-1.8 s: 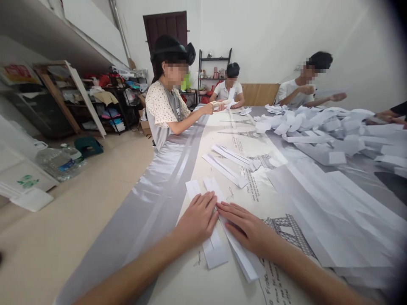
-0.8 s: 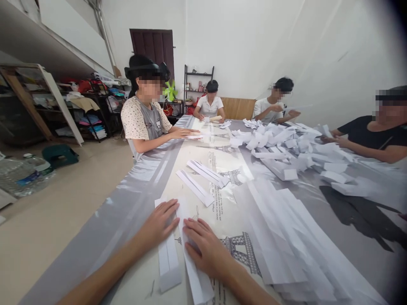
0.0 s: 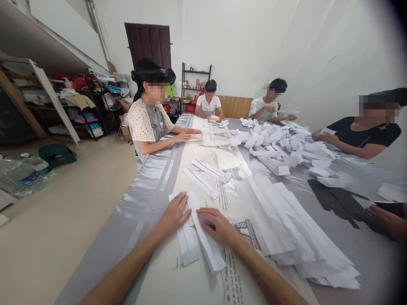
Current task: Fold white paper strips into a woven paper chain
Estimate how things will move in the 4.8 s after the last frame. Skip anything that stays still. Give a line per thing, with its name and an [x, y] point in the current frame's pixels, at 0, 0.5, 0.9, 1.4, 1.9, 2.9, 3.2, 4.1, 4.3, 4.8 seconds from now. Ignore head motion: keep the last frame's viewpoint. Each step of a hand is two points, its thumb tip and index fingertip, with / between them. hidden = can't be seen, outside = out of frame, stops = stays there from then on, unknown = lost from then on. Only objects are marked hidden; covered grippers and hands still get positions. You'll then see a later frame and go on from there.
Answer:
white paper strip: [203, 229] [203, 231] [203, 231] [203, 230] [201, 227] [200, 227] [200, 227] [195, 216] stops
right hand: [203, 224]/[196, 218] [201, 231]/[193, 220] [202, 231]/[193, 219] [204, 230]/[194, 217] [201, 245]/[193, 225] [214, 271]/[205, 269] [214, 271]/[207, 269] [210, 249]/[217, 254] [211, 248]/[216, 248] [209, 245]/[221, 262]

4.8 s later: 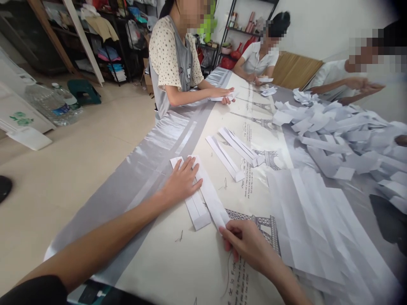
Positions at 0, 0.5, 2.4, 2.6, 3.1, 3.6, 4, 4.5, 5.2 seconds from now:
white paper strip: [210, 194] [209, 195] [208, 191] [208, 192] [209, 184] [243, 192] [221, 189] [213, 193] [213, 211]
left hand: [201, 179]/[199, 166] [217, 204]/[206, 177] [215, 199]/[207, 178] [210, 193]/[206, 179] [205, 184]/[209, 180] [211, 183]/[215, 186] [221, 191]/[212, 202] [206, 188]/[208, 177] [206, 192]/[211, 183]

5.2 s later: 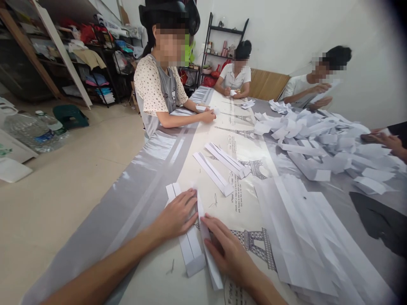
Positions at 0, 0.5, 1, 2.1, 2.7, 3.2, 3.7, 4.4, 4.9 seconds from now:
white paper strip: [205, 233] [204, 232] [204, 233] [203, 236] [204, 232] [203, 224] stops
left hand: [197, 213]/[201, 203] [195, 209]/[199, 195] [196, 209]/[198, 195] [198, 208]/[200, 190] [201, 210]/[199, 191] [198, 206]/[192, 189] [199, 207]/[191, 188] [205, 217]/[196, 191] [214, 235]/[198, 201]
right hand: [211, 241]/[202, 221] [210, 241]/[199, 221] [207, 240]/[199, 219] [206, 239]/[197, 221] [214, 237]/[207, 233] [213, 243]/[219, 250] [214, 241]/[221, 254] [215, 242]/[220, 253] [221, 243]/[226, 255]

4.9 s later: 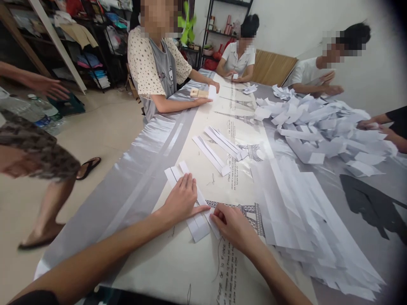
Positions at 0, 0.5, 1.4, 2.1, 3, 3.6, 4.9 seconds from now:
white paper strip: [201, 199] [200, 197] [198, 195] [197, 194] [198, 195] [199, 199] [212, 207]
left hand: [210, 208]/[195, 179] [210, 204]/[196, 183] [198, 187]/[193, 179] [194, 192]/[196, 183] [195, 196]/[198, 191] [187, 177]/[192, 173] [197, 191]/[198, 193]
right hand: [216, 214]/[220, 223] [230, 238]/[209, 222] [208, 207]/[201, 200] [208, 206]/[199, 192] [208, 205]/[197, 190] [207, 205]/[199, 193] [219, 210]/[222, 214]

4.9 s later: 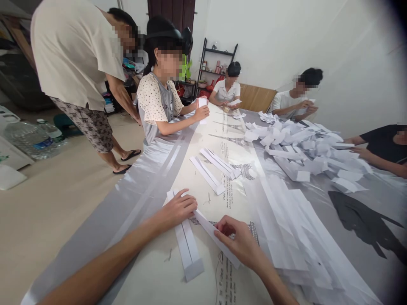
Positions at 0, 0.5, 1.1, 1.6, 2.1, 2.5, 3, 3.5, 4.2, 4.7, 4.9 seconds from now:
white paper strip: [209, 228] [215, 214] [200, 212] [197, 215] [199, 214] [202, 218] [210, 215] [198, 225] stops
folded white paper strip with end tab: [184, 235] [184, 235] [184, 235] [184, 235] [184, 235] [176, 235] [177, 225] [182, 225] stops
left hand: [194, 212]/[195, 213] [186, 200]/[184, 200] [175, 187]/[175, 192] [171, 176]/[170, 184] [177, 181]/[176, 181] [176, 188]/[174, 186] [182, 203]/[186, 192] [190, 203]/[193, 192] [190, 205]/[192, 193] stops
right hand: [216, 230]/[219, 235] [233, 217]/[230, 219] [223, 225]/[218, 228] [216, 234]/[211, 232] [215, 232]/[210, 230] [212, 232]/[207, 230] [215, 223]/[212, 224] [201, 243]/[194, 235] [202, 287]/[192, 257] [203, 268]/[192, 272] [201, 262]/[192, 266]

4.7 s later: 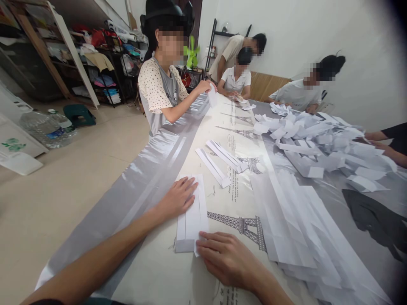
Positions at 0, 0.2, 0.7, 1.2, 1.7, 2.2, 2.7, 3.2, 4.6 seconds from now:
right hand: [206, 257]/[195, 259] [204, 251]/[195, 254] [203, 250]/[200, 254] [200, 248]/[199, 252] [199, 249]/[197, 253] [200, 248]/[200, 243] [200, 245]/[201, 245] [207, 259]/[194, 250] [214, 265]/[194, 253]

